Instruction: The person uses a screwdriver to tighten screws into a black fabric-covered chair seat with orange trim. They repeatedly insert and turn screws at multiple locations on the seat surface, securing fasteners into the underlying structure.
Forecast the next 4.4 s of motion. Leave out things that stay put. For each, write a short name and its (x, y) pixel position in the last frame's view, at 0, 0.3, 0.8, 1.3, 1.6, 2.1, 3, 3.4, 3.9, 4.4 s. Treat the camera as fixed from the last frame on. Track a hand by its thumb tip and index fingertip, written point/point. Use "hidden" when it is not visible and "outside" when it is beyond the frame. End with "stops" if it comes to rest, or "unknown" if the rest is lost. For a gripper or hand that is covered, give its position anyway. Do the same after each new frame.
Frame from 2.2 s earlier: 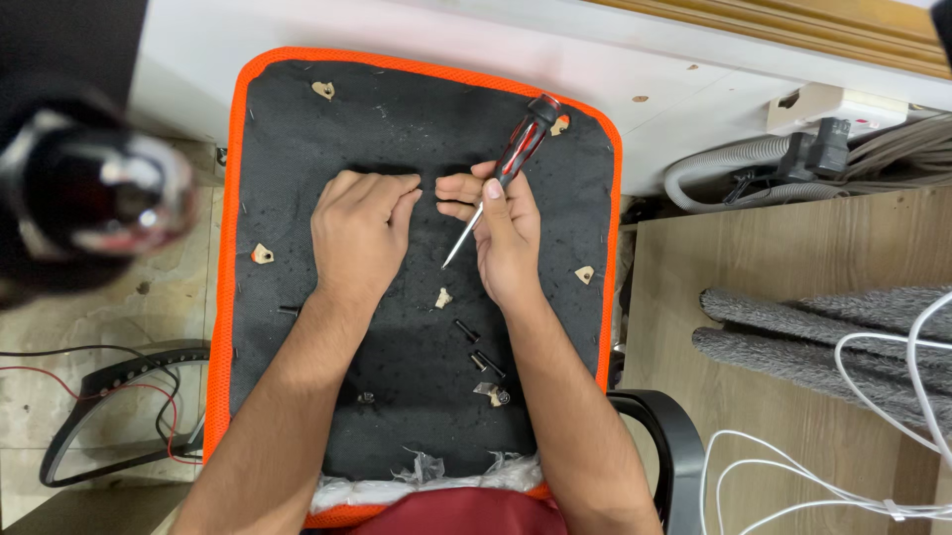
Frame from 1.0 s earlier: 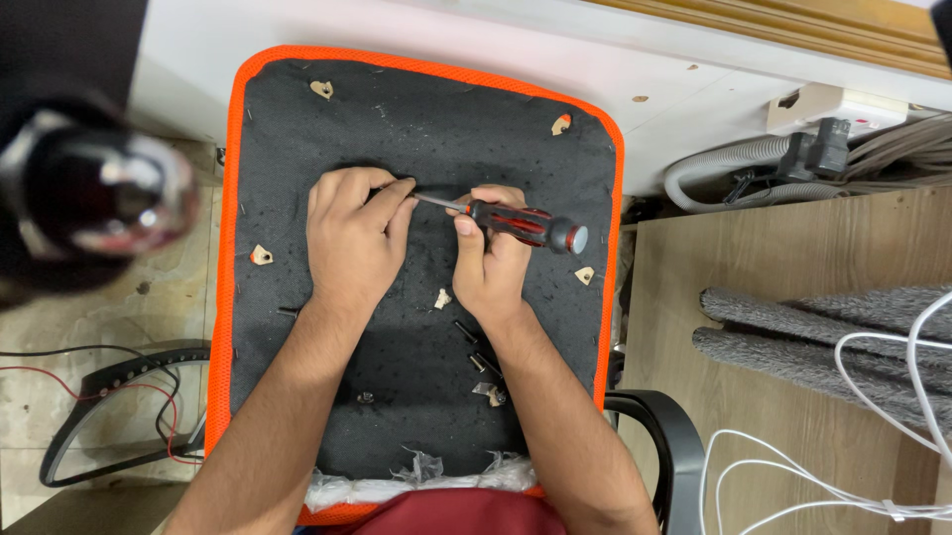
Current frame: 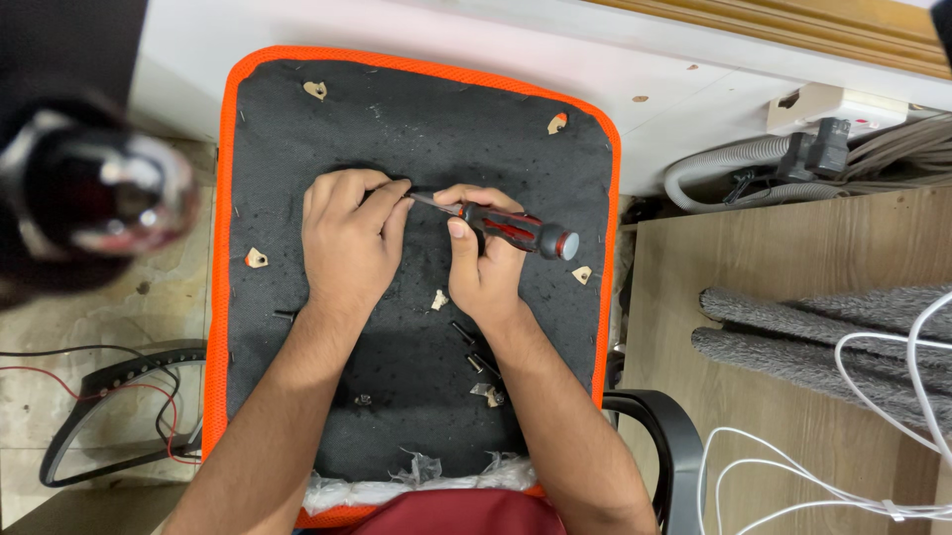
red and black screwdriver: (497, 223) (495, 217) (453, 186) (456, 205) (461, 202) (466, 174) (465, 193) (488, 189) (470, 194) (457, 198)
right hand: (452, 217)/(461, 199) (452, 214)/(456, 190) (420, 201)/(418, 187) (417, 209)/(419, 192) (448, 226)/(470, 164) (519, 174)/(463, 161) (523, 201)/(467, 170) (500, 141)/(476, 201) (499, 208)/(460, 173) (478, 163)/(450, 168)

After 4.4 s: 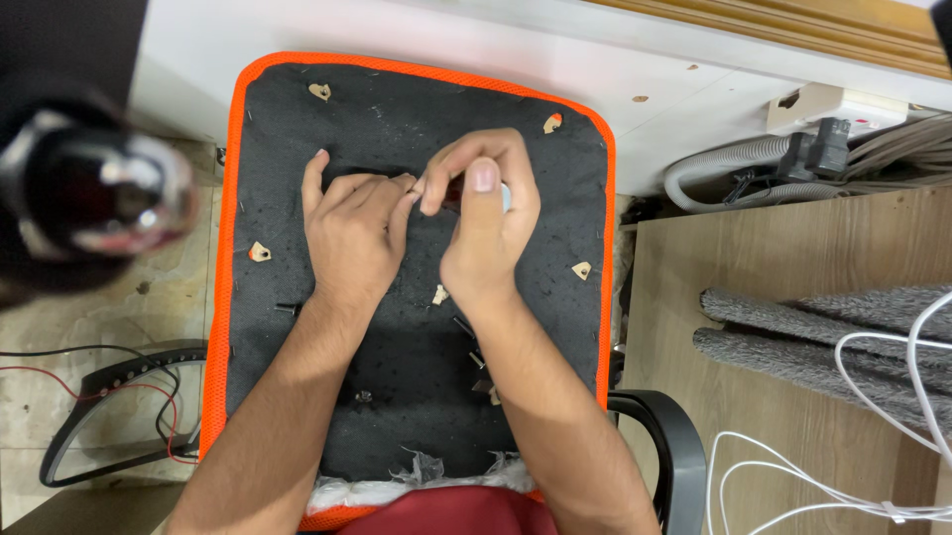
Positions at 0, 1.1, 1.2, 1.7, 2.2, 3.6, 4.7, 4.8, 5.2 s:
red and black screwdriver: (461, 196) (459, 228) (466, 226) (467, 201) (464, 194) (453, 165) (432, 186) (431, 190) (436, 180)
right hand: (482, 162)/(454, 167) (490, 261)/(473, 202) (496, 250)/(466, 205) (518, 230)/(490, 171) (506, 214)/(466, 164) (424, 183)/(491, 143) (408, 199)/(423, 151) (395, 191)/(421, 157) (404, 185)/(416, 178)

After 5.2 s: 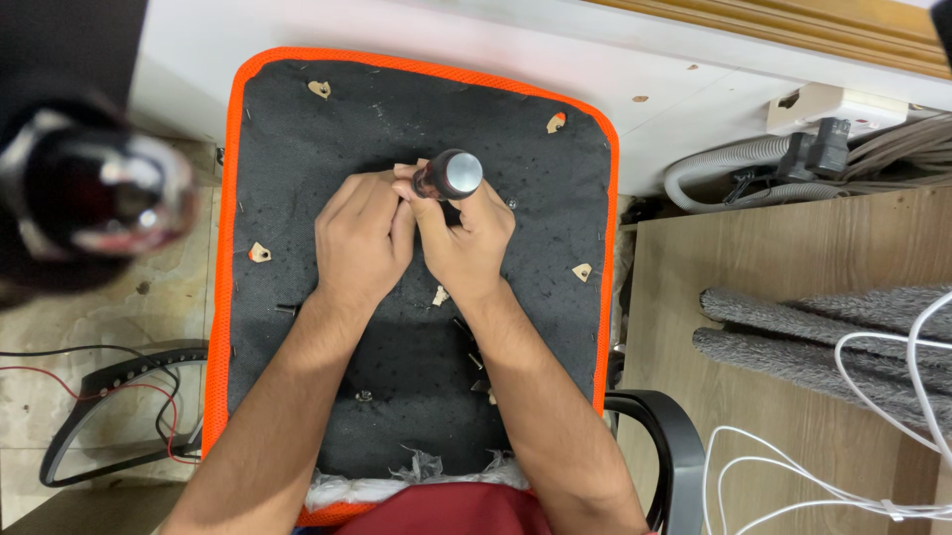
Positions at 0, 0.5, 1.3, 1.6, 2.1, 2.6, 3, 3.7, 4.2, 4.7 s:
red and black screwdriver: (436, 178) (430, 172) (442, 177) (454, 167) (451, 186) (445, 196) (451, 208) (573, 159) (538, 167) (478, 172)
small silver screw: hidden hidden hidden hidden hidden hidden hidden (406, 182) (410, 188) (413, 209)
right hand: (404, 183)/(417, 176) (405, 189)/(407, 174) (407, 184)/(400, 175) (418, 180)/(403, 160) (405, 182)/(400, 161) (397, 187)/(392, 160) (401, 189)/(389, 162) (491, 160)/(471, 158) (512, 214)/(500, 233) (483, 222)/(487, 230)

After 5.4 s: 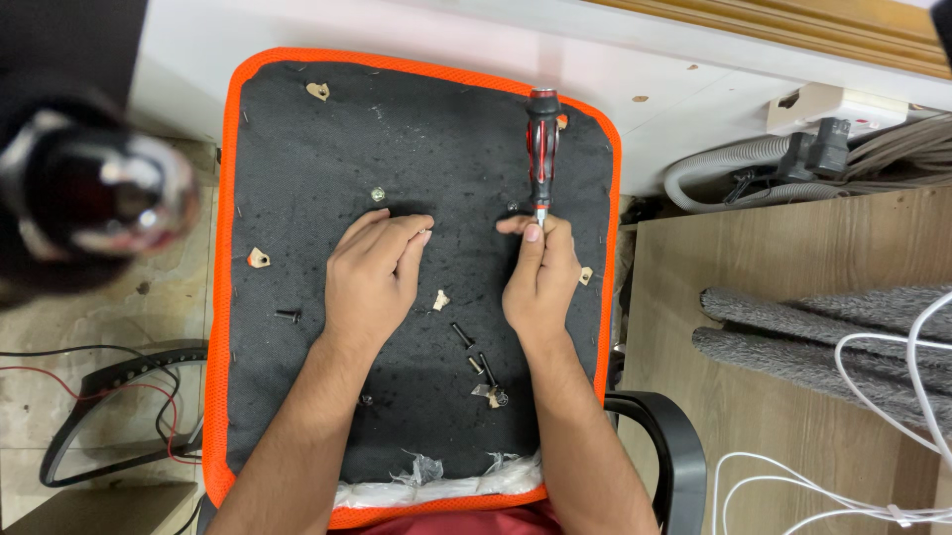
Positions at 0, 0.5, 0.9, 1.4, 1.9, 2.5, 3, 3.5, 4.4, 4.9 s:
red and black screwdriver: (540, 175) (549, 160) (507, 137) (503, 137) (514, 159) (530, 169) (481, 192) (472, 195) (475, 192) (545, 313)
left hand: (424, 228)/(428, 222) (402, 216)/(409, 210) (414, 228)/(418, 221) (410, 244)/(413, 238) (423, 235)/(418, 233) (479, 219)/(469, 191) (468, 220)/(448, 182) (465, 223)/(431, 168) (466, 227)/(435, 173) (467, 228)/(469, 221)
right hand: (533, 226)/(521, 227) (546, 209)/(537, 211) (522, 179)/(523, 190) (524, 179)/(526, 194) (523, 208)/(513, 208) (532, 225)/(523, 223) (490, 247)/(490, 243) (482, 247)/(485, 245) (487, 250)/(485, 246) (493, 253)/(487, 244)

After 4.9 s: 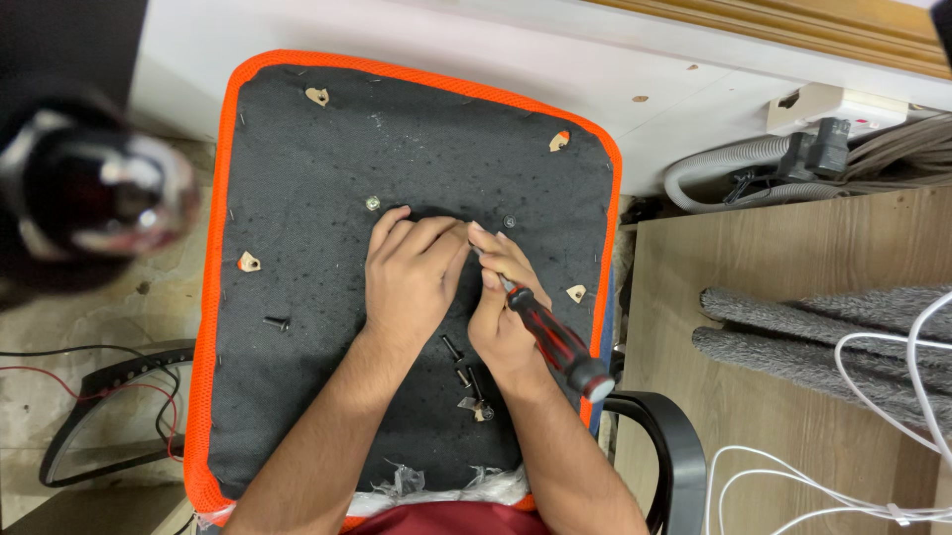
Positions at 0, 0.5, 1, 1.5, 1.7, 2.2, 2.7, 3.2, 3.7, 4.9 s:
red and black screwdriver: (541, 324) (536, 292) (523, 268) (525, 270) (516, 266) (527, 255) (520, 262) (527, 243) (529, 245) (545, 251)
right hand: (490, 264)/(483, 255) (489, 252)/(478, 238) (461, 239)/(477, 237) (479, 244)/(476, 211) (466, 239)/(474, 230) (482, 236)/(476, 224) (479, 241)/(473, 219) (487, 235)/(478, 221) (482, 236)/(479, 229) (492, 236)/(482, 223)

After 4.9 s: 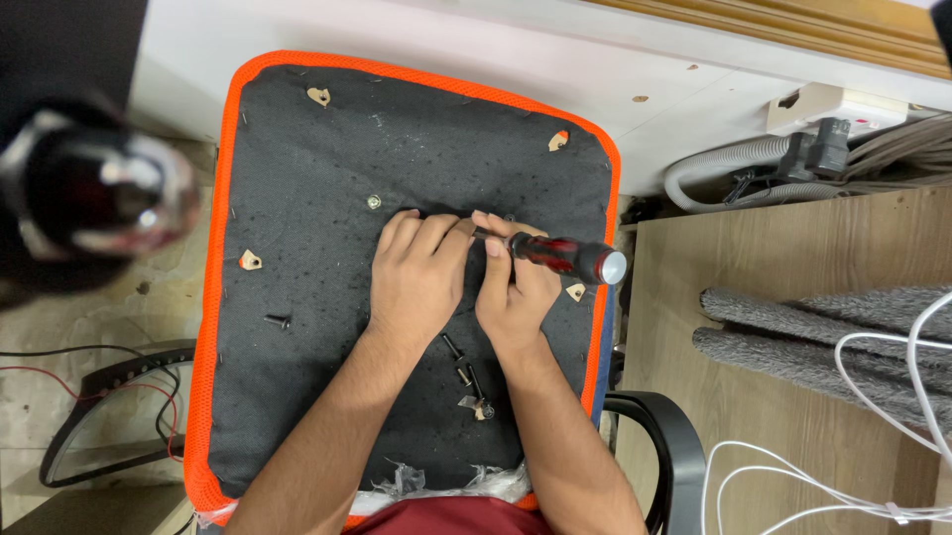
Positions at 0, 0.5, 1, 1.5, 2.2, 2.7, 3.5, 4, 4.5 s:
red and black screwdriver: (546, 251) (552, 251) (527, 256) (535, 254) (548, 239) (544, 239) (560, 224) (545, 238) (538, 238)
left hand: (468, 234)/(468, 222) (465, 231)/(466, 211) (461, 231)/(463, 209) stops

